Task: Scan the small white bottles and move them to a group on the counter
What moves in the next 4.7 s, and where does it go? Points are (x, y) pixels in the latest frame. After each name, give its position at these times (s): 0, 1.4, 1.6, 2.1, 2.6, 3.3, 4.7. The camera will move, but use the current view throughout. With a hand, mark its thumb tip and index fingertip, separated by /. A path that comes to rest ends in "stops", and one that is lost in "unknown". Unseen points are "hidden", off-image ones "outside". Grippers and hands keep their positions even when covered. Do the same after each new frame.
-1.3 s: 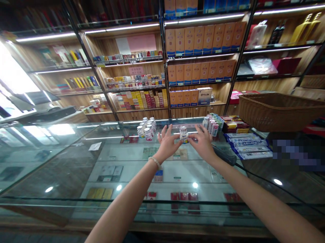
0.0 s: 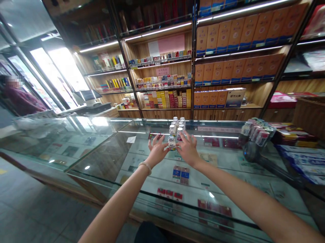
small white bottle: (172, 143) (171, 134) (172, 134) (171, 130) stops
left hand: (169, 148)/(170, 146) (168, 138)/(168, 138) (168, 138)/(168, 138) (169, 138)/(164, 130) (168, 138)/(162, 128) (169, 136)/(162, 124) unknown
right hand: (176, 147)/(176, 146) (174, 146)/(173, 139) (173, 146)/(172, 139) (174, 146)/(172, 138) (174, 145)/(173, 137) (175, 143)/(174, 131) (250, 149)/(250, 132)

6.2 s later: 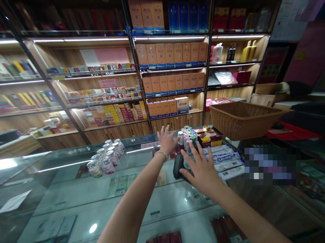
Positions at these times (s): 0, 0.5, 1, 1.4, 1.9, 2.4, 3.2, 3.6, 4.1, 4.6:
small white bottle: (180, 138) (180, 137) (179, 138) (169, 143) (161, 151) (156, 164) (157, 173) (156, 173) (156, 173) (158, 176)
left hand: (180, 138)/(176, 132) (182, 141)/(178, 135) (180, 141)/(176, 138) (170, 147)/(166, 144) (162, 156)/(159, 151) (156, 173)/(153, 167) (160, 183)/(153, 173) (162, 182)/(153, 175) (162, 181)/(153, 175) (160, 181)/(156, 172)

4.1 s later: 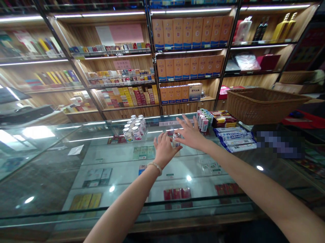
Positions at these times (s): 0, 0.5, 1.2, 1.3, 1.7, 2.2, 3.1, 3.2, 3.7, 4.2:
small white bottle: (176, 140) (178, 141) (181, 138) (180, 137) (179, 135) (179, 135) (174, 134) stops
black handheld barcode scanner: (195, 139) (195, 139) (195, 139) (195, 139) (195, 139) (198, 139) (205, 144) (205, 150) (202, 165) (202, 164)
left hand: (179, 147)/(172, 141) (179, 145)/(176, 138) (179, 143)/(175, 135) (178, 142)/(175, 134) (176, 141)/(173, 133) (175, 141)/(173, 134) (173, 139)/(169, 132) stops
right hand: (175, 139)/(176, 135) (183, 137)/(186, 136) (188, 134)/(189, 133) (189, 133)/(190, 130) (198, 148)/(202, 127) (200, 148)/(201, 137) (201, 156)/(202, 153) (201, 162)/(201, 158) (202, 179)/(198, 174) (204, 179)/(199, 174)

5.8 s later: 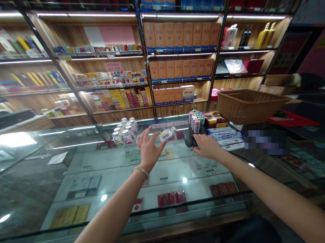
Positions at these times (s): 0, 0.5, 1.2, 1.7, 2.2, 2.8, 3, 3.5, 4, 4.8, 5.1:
small white bottle: (167, 134) (167, 134) (167, 135) (169, 135) (176, 138) (174, 139) (173, 138) (170, 136) (160, 130) (113, 149) (113, 152)
left hand: (164, 141)/(160, 134) (165, 141)/(161, 134) (165, 141)/(160, 134) (167, 142)/(163, 135) (173, 146)/(170, 137) (177, 148)/(169, 143) (174, 146)/(169, 142) (168, 143)/(169, 139) (156, 137)/(158, 132) (109, 156)/(110, 155) (109, 158)/(111, 157)
right hand: (194, 146)/(194, 139) (193, 145)/(191, 133) (187, 145)/(186, 129) (174, 137)/(174, 128) (176, 137)/(178, 131) (172, 140)/(178, 135) (170, 139)/(176, 134) (172, 138)/(172, 138) (163, 132)/(163, 132) (116, 151)/(118, 151) (116, 154)/(118, 153)

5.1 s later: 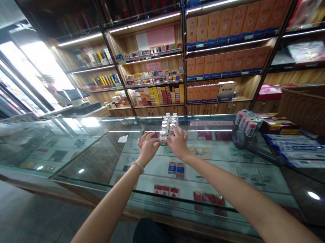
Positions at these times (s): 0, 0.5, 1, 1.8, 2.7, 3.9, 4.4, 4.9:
small white bottle: (163, 138) (163, 136) (163, 134) (162, 131) stops
left hand: (160, 143)/(161, 142) (160, 140)/(161, 140) (159, 138)/(161, 138) (160, 136)/(156, 131) (197, 131)/(194, 120) (222, 141)/(218, 127) (246, 126)/(246, 118) (253, 121)/(254, 115)
right hand: (166, 140)/(167, 140) (166, 137)/(167, 138) (166, 136)/(167, 136) (165, 135)/(169, 126) (212, 135)/(212, 120) (248, 145)/(250, 128) (251, 148)/(252, 131) (253, 145)/(259, 130)

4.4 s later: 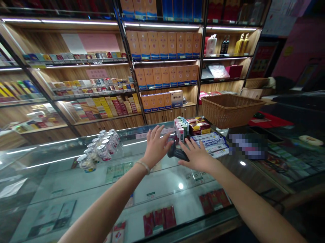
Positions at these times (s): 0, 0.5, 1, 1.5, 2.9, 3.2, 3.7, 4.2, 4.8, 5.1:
slim pink and white candy box: (181, 134) (181, 134) (181, 136) (181, 136) (154, 153) (154, 152) (151, 152) (157, 151) stops
left hand: (171, 141)/(171, 133) (180, 133)/(181, 127) (181, 132)/(181, 130) (181, 133)/(182, 131) (152, 152)/(152, 150) (152, 152)/(152, 149) (142, 153)/(143, 149) (145, 157)/(146, 152) (148, 158)/(146, 155) (149, 159)/(148, 157)
right hand: (177, 161)/(180, 142) (178, 157)/(185, 140) (178, 157)/(185, 140) (178, 156)/(186, 140) (172, 155)/(175, 140) (167, 156)/(169, 142) (159, 160)/(162, 150) (162, 154)/(163, 151) (164, 156)/(164, 146) (164, 154)/(164, 149)

